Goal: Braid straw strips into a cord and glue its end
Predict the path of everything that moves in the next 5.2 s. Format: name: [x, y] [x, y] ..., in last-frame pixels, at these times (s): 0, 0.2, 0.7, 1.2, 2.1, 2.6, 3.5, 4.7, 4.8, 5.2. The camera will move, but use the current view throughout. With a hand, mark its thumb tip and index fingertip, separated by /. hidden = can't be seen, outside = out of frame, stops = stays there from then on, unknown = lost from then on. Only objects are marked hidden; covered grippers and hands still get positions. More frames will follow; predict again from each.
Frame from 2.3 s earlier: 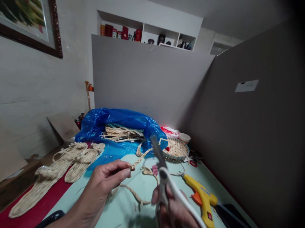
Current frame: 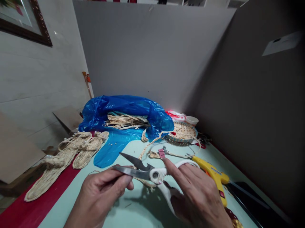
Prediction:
white-handled scissors: [156, 176] [156, 176] [155, 178] [157, 176] [173, 158] [173, 161] [183, 154] [185, 152] [183, 152] [155, 179]
braided straw cord: [141, 156] [141, 157] [140, 157] [140, 156] [144, 170] [158, 187] [159, 182] [158, 180] [158, 179] [137, 152]
left hand: [133, 177]/[131, 186] [134, 176]/[131, 186] [132, 175]/[129, 184] [128, 173]/[130, 172] [138, 180]/[140, 177] unknown
right hand: [176, 186]/[163, 162] [176, 187]/[163, 161] [174, 184]/[163, 161] [176, 185]/[165, 160] [162, 171]/[164, 163] [160, 178]/[164, 165] [169, 166]/[172, 161] [169, 162]/[174, 158] [169, 162]/[174, 157] [176, 184]/[163, 160]

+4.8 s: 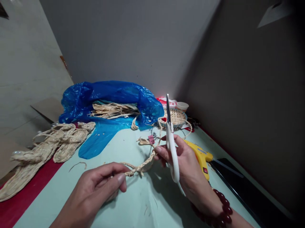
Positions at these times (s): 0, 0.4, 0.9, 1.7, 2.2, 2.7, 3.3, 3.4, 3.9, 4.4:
white-handled scissors: [170, 136] [140, 164] [145, 159] [144, 162] [149, 149] [156, 146] [164, 143] [167, 141] [176, 135] [172, 138]
braided straw cord: [144, 164] [119, 140] [124, 139] [123, 141] [121, 150] [136, 168] [140, 168] [141, 167] [143, 161] [141, 168]
left hand: [127, 170]/[129, 170] [108, 151]/[108, 149] [114, 159]/[111, 162] [114, 166]/[112, 162] [118, 164]/[117, 157] [132, 176]/[132, 184] [131, 176]/[134, 182] [130, 175]/[134, 178] [124, 170]/[125, 169] [123, 168]/[122, 182]
right hand: [155, 146]/[162, 141] [161, 167]/[148, 145] [164, 167]/[152, 144] [164, 167]/[150, 150] [162, 164]/[152, 150] [137, 171]/[146, 154] [146, 159]/[155, 151] [149, 157]/[156, 149] [159, 147]/[163, 147] [152, 153]/[159, 146]

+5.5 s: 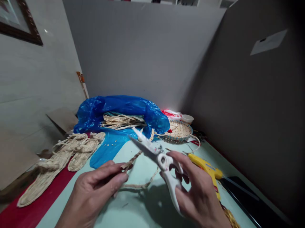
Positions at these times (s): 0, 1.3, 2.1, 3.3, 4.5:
white-handled scissors: [163, 161] [156, 174] [155, 174] [168, 158] [188, 149]
braided straw cord: hidden [133, 148] [132, 149] [146, 169] [155, 171]
right hand: [171, 177]/[167, 156] [176, 180]/[163, 157] [172, 180]/[164, 164] [153, 176]/[159, 162] [170, 162]/[175, 159]

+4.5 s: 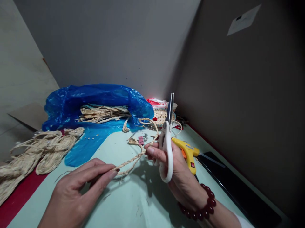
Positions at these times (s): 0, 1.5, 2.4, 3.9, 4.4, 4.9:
white-handled scissors: [167, 134] [159, 138] [176, 128] [144, 155] stops
braided straw cord: [134, 159] [136, 168] [143, 156] [110, 141] [118, 131] [113, 134]
left hand: [117, 172]/[118, 174] [118, 155]/[117, 169] [127, 165]/[130, 167] [102, 150]/[108, 149] [110, 157]/[110, 151] [114, 157]/[108, 154]
right hand: [148, 148]/[155, 144] [142, 158]/[150, 147] [157, 136]/[163, 133] [159, 168]/[147, 145] [164, 163]/[148, 140] [161, 159]/[147, 144]

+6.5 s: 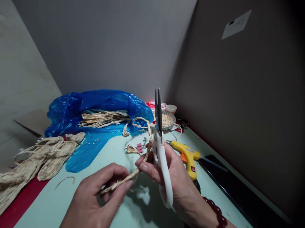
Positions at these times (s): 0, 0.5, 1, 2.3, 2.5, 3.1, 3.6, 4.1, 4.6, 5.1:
white-handled scissors: [160, 144] [174, 132] [171, 133] [146, 159] [147, 159] [149, 159] [147, 159] [146, 159] stops
braided straw cord: [138, 170] [144, 160] [143, 159] hidden hidden hidden [122, 139] stops
right hand: [138, 165]/[148, 148] [151, 150]/[160, 141] [152, 148]/[159, 138] [167, 171]/[150, 148] [168, 171]/[149, 147] [171, 168]/[150, 145] [173, 168]/[153, 149] [168, 170]/[149, 150] [166, 167]/[150, 152] [166, 171]/[147, 151]

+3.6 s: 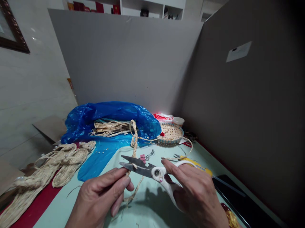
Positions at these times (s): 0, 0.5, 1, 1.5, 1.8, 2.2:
white-handled scissors: [158, 174] [156, 174] [156, 176] [156, 175] [157, 174] [168, 161]
braided straw cord: [135, 152] [136, 153] [137, 153] [136, 152] [136, 153] [142, 162]
left hand: [132, 179]/[132, 180] [134, 177]/[135, 188] [136, 179]/[135, 188] [133, 177]/[133, 186] [136, 180]/[132, 175] [136, 180]/[137, 175]
right hand: [184, 186]/[164, 164] [179, 188]/[160, 165] [177, 185]/[160, 167] [177, 190]/[158, 166] [181, 188]/[161, 168] [160, 175]/[161, 165]

